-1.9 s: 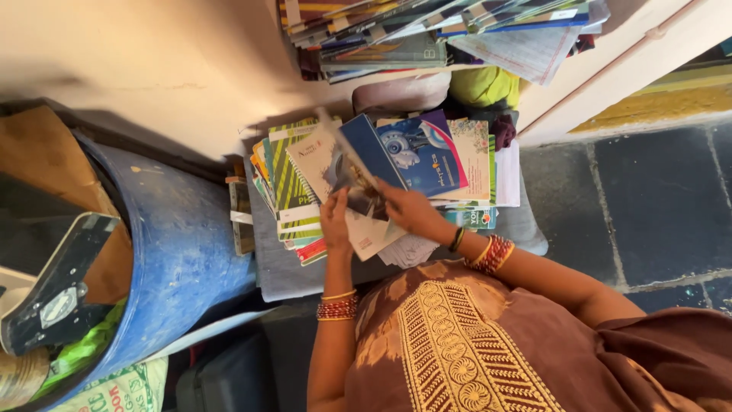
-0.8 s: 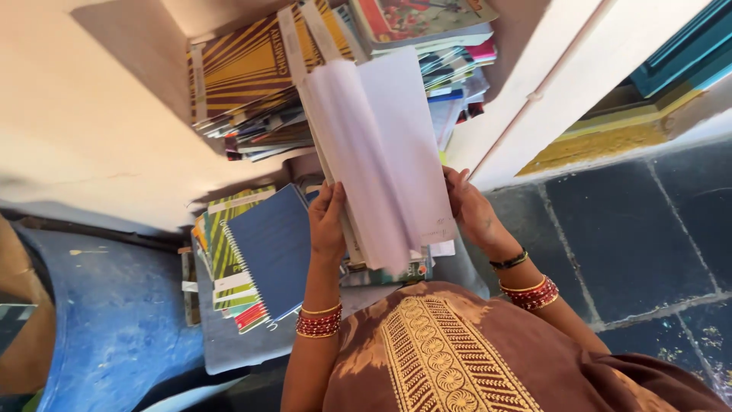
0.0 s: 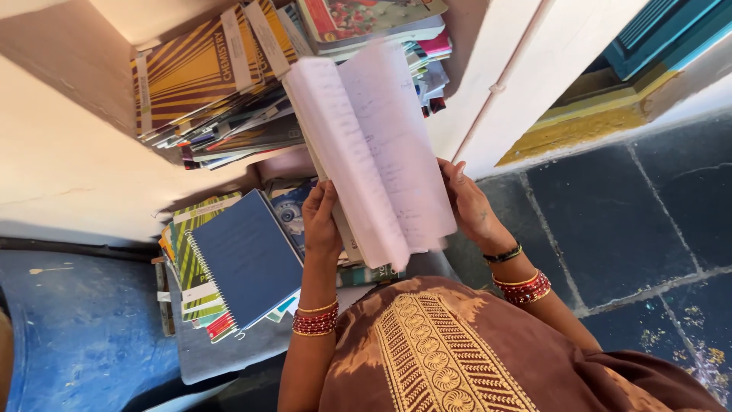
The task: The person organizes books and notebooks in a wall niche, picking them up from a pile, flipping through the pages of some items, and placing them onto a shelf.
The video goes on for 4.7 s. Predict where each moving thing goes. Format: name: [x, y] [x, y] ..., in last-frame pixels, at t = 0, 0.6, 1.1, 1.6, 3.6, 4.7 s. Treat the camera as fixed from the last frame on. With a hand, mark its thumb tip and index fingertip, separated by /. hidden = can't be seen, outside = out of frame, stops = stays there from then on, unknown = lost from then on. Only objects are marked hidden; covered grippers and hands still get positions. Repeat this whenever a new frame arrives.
cream notebook with illustrated cover: [369, 154] [387, 147] [382, 142] [348, 147] outside outside
left hand: [329, 185]/[340, 186] [346, 178]/[358, 171] [339, 179]/[352, 170] [308, 189]/[318, 182] outside outside
right hand: [461, 163]/[421, 159] [487, 153]/[446, 151] [479, 144]/[435, 146] [440, 148]/[404, 147] outside outside

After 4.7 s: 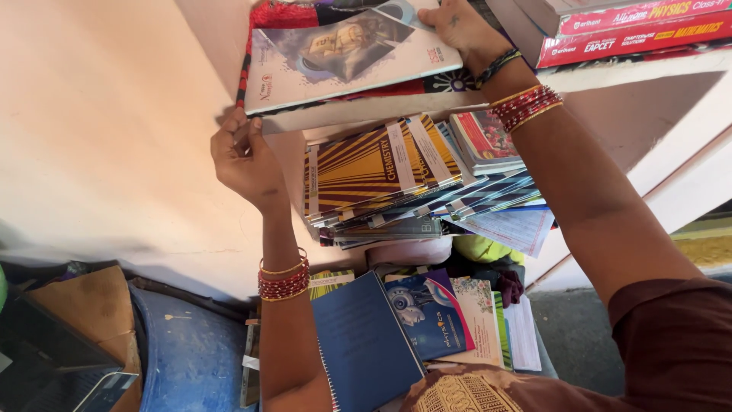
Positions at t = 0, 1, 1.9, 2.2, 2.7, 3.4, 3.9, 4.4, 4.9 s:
left hand: [253, 122]/[243, 117] [351, 70]/[340, 52] [350, 72]/[342, 55] [349, 72]/[341, 54] [348, 69]/[341, 52] [358, 76]/[337, 59] [427, 102]/[412, 60] [425, 97]/[412, 59] [418, 127]/[401, 79]
right hand: [420, 13]/[423, 19] [403, 39]/[411, 19] [440, 92]/[433, 71] [443, 98]/[430, 71] [464, 36]/[457, 26] [438, 17]/[439, 2] outside [442, 37]/[456, 29] [479, 158]/[491, 135]

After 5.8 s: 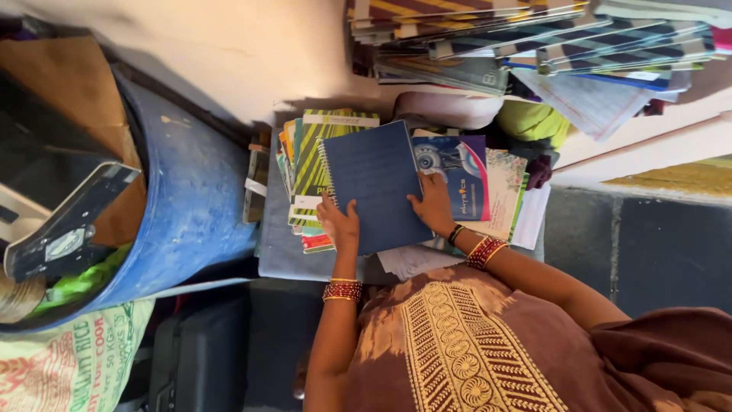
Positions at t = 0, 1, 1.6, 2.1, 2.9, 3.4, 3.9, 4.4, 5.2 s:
blue spiral-bound book: [375, 188] [510, 188] [672, 240] [695, 249] [567, 228] [561, 241] [590, 252] [641, 237] [655, 189]
left hand: [355, 200]/[325, 192] [442, 190]/[415, 162] [601, 213]/[582, 210] [550, 207]/[554, 208] [464, 187]/[469, 193] [453, 189]/[462, 200] [476, 186]/[492, 196] [513, 192]/[524, 174] [541, 152]/[533, 121]
right hand: [409, 196]/[420, 171] [527, 207]/[538, 153] [624, 269]/[659, 197] outside/[685, 193] [658, 256]/[595, 213] [662, 289]/[597, 234] [703, 301]/[626, 241] outside/[653, 229] [650, 273]/[659, 217]

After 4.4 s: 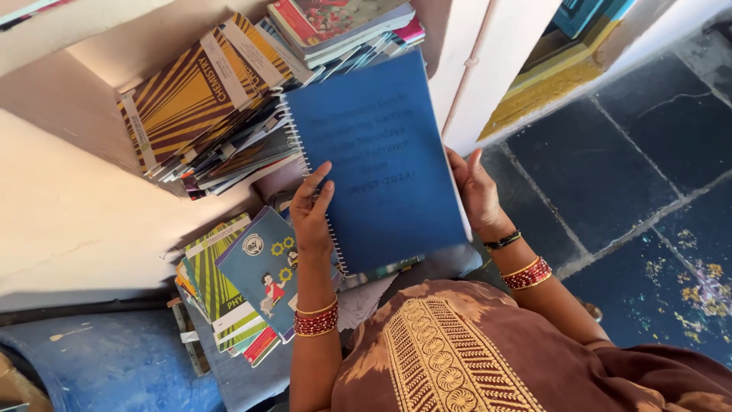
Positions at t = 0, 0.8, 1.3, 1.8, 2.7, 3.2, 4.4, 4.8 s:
blue spiral-bound book: [375, 160] [354, 137] [334, 90] [271, 64] outside outside outside outside
left hand: [328, 184]/[326, 170] [311, 152]/[299, 138] [281, 136]/[270, 121] [128, 150]/[129, 127] outside outside outside outside
right hand: [479, 148]/[429, 144] [441, 171]/[428, 135] [428, 136]/[422, 118] [376, 28]/outside outside outside outside outside

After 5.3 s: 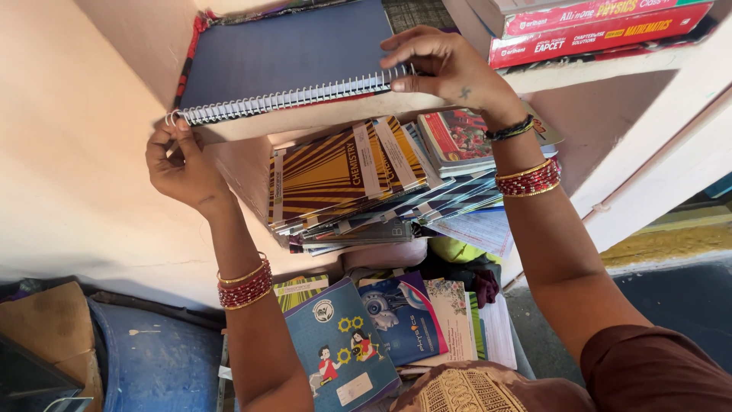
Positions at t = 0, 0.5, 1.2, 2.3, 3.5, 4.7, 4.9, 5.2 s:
blue spiral-bound book: [291, 59] [291, 57] [291, 59] [296, 101] hidden hidden hidden hidden
teal notebook with cartoon children and gears: [340, 347] [340, 347] [340, 347] [340, 347] [355, 329] [415, 295] [442, 291] [455, 291]
left hand: [181, 121]/[181, 124] [187, 122]/[178, 122] [188, 128]/[175, 129] [325, 276]/[315, 274] [341, 351]/[333, 342] [409, 301]/[411, 301] [407, 300]/[413, 297] [406, 297]/[416, 297]
right hand: [395, 91]/[383, 68] [395, 95]/[381, 69] [398, 92]/[382, 69] [408, 185]/[410, 174] [400, 335]/[404, 325] [435, 341]/[457, 289] [489, 311]/[481, 282] [534, 297]/[503, 280]

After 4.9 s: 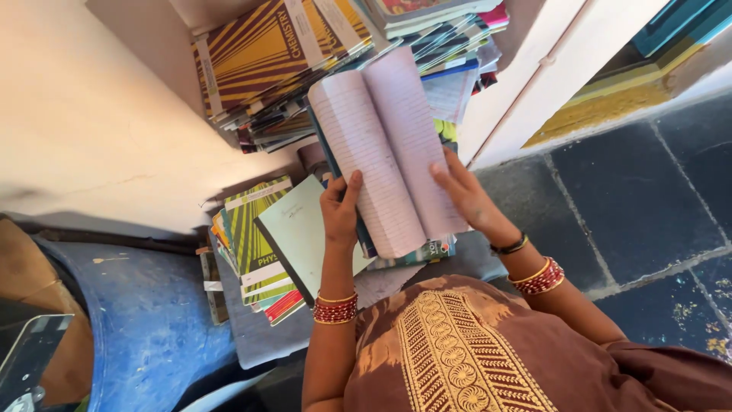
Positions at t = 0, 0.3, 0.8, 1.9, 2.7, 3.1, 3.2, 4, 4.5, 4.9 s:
teal notebook with cartoon children and gears: [387, 154] [401, 152] [420, 144] [426, 136] [418, 129] [429, 123] [431, 125] [412, 136] [364, 159] [319, 135]
left hand: [357, 176]/[365, 176] [357, 175]/[367, 175] [356, 172]/[371, 168] [354, 174]/[365, 170] [355, 175]/[366, 171] [361, 173]/[372, 169] [361, 172]/[372, 167] [340, 178]/[353, 171] [325, 178]/[300, 154] [290, 176]/[240, 168]
right hand: [434, 168]/[428, 147] [476, 146]/[449, 141] [493, 142]/[463, 136] [498, 135]/[463, 128] [472, 153]/[455, 117] [479, 148]/[460, 113] [482, 148]/[462, 113] [465, 160]/[450, 128] [441, 161]/[417, 143] [427, 174]/[409, 153]

